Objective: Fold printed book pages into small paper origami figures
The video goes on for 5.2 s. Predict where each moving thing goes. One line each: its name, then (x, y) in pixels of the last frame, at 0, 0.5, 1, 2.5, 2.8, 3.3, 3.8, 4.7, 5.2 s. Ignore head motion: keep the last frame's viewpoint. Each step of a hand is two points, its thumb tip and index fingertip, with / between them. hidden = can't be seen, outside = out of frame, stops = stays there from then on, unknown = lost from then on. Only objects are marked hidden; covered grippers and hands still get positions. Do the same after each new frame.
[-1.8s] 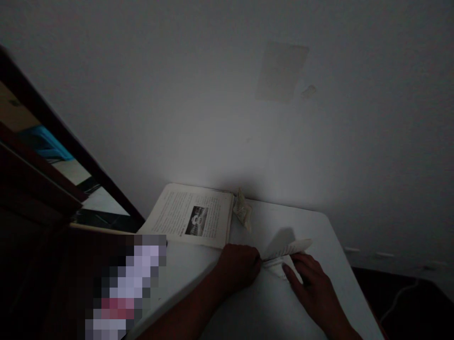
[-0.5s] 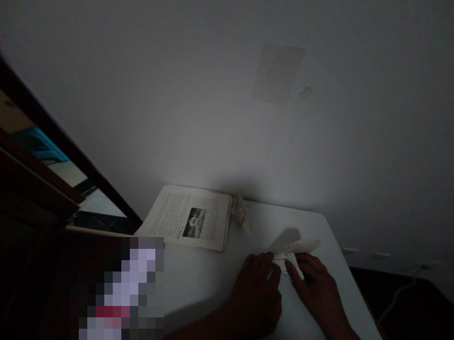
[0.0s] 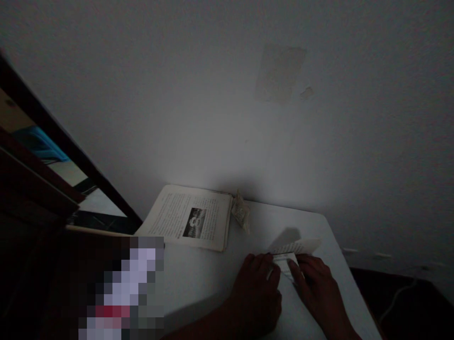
left hand: (282, 297)/(282, 271) (284, 299)/(282, 270) (288, 301)/(281, 266) (292, 312)/(284, 277) (294, 312)/(286, 277) (293, 310)/(285, 277) (294, 312)/(285, 277) (290, 311)/(278, 269) (288, 312)/(274, 266)
right hand: (291, 268)/(291, 270) (290, 268)/(297, 282) (292, 266)/(296, 278) (293, 268)/(296, 281) (293, 267)/(298, 282) (294, 266)/(298, 281) stops

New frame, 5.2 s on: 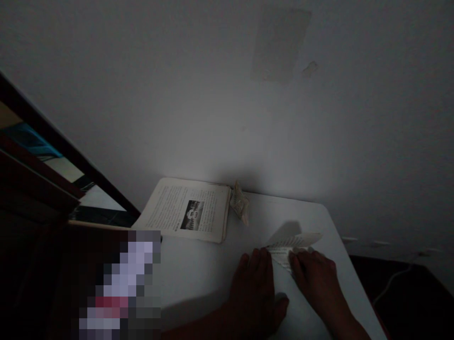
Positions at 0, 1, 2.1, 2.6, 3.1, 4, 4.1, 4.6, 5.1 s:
partly folded printed book page: (286, 251) (285, 252) (288, 253) (290, 258) (292, 258) (287, 270) (288, 271) (275, 275) (275, 291)
left hand: (286, 300)/(272, 257) (287, 302)/(274, 259) (288, 302)/(276, 259) (286, 301)/(274, 259) (286, 301)/(274, 260) (281, 290)/(274, 260) (275, 280)/(272, 255) (261, 247)/(266, 251) (267, 257)/(266, 260)
right hand: (291, 256)/(294, 268) (291, 255)/(293, 267) (283, 263)/(294, 267) (299, 279)/(310, 286) (318, 282)/(321, 280) (284, 243)/(280, 248) (285, 243)/(279, 247) (280, 253)/(282, 261) (275, 264)/(274, 269)

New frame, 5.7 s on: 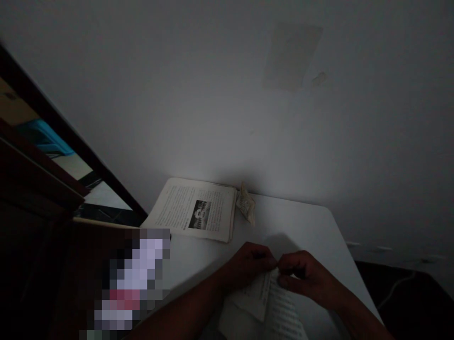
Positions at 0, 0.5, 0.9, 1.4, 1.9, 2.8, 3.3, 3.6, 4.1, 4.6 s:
partly folded printed book page: (266, 304) (263, 297) (270, 301) (271, 299) (282, 294) (297, 288) (293, 283) (287, 279) (278, 271) (272, 271)
left hand: (277, 264)/(271, 271) (270, 249)/(265, 256) (266, 244)/(263, 251) (272, 252)/(268, 262) (278, 265)/(272, 269) (276, 274)/(268, 275) (270, 257)/(256, 270) (269, 255)/(259, 253) (260, 258)/(261, 254) (266, 261)/(274, 254)
right hand: (277, 281)/(284, 284) (292, 296)/(289, 296) (330, 331)/(326, 333) (279, 268)/(278, 267) (282, 267)/(285, 272) (294, 253)/(289, 249) (295, 248)/(290, 244) (288, 252)/(283, 257) (282, 245)/(280, 234) (282, 263)/(274, 252)

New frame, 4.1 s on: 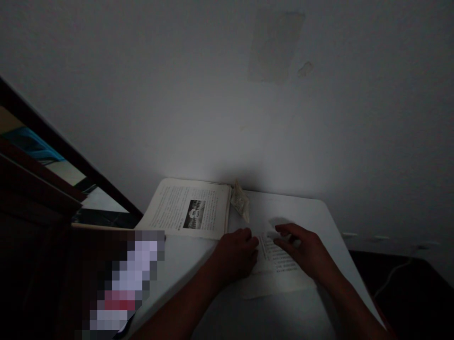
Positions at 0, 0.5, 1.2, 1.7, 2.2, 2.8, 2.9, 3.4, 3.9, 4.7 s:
left hand: (255, 254)/(255, 251) (261, 257)/(268, 249) (269, 303)/(270, 263) (261, 290)/(262, 271) (261, 292)/(262, 272) (255, 272)/(253, 273) (256, 274)/(253, 273) (254, 274)/(249, 278) (251, 279)/(249, 280) (254, 267)/(250, 260)
right hand: (276, 241)/(274, 229) (276, 258)/(269, 248) (285, 294)/(273, 271) (297, 290)/(276, 274) (299, 288)/(279, 272) (298, 280)/(287, 277) (297, 279)/(288, 277) (304, 287)/(302, 285) (297, 282)/(291, 279) (290, 265)/(295, 273)

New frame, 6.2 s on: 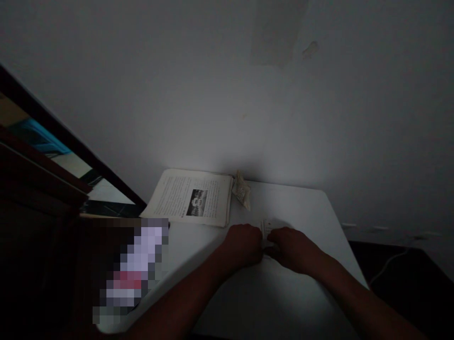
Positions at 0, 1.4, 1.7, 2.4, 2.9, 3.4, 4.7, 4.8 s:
partly folded printed book page: (266, 244) (262, 248) (267, 249) (268, 249) (271, 250) (278, 258) stops
left hand: (261, 250)/(255, 245) (241, 248)/(234, 239) (241, 249)/(233, 241) (234, 249)/(227, 247) (252, 257)/(246, 250) (264, 263)/(271, 250) (277, 271)/(278, 243) (276, 271)/(279, 245)
right hand: (267, 250)/(270, 248) (276, 250)/(280, 245) (292, 252)/(297, 249) (302, 255)/(307, 257) (297, 252)/(309, 257) (303, 262)/(296, 249) (293, 257)/(291, 240) (291, 270)/(289, 238)

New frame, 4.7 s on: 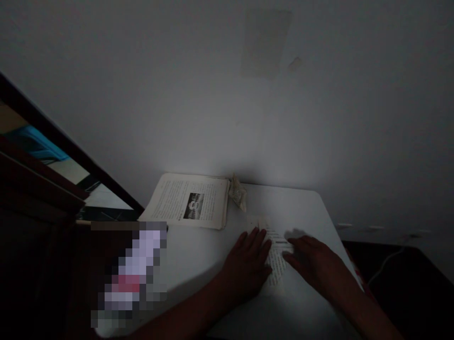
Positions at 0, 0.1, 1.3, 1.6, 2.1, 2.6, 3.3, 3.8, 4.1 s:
right hand: (288, 257)/(286, 240) (286, 270)/(284, 239) (283, 256)/(276, 251) (278, 241)/(271, 237) (264, 219)/(262, 219) (262, 219)/(263, 219) (265, 220)/(268, 225) (290, 242)/(292, 245) (292, 251)/(288, 249)

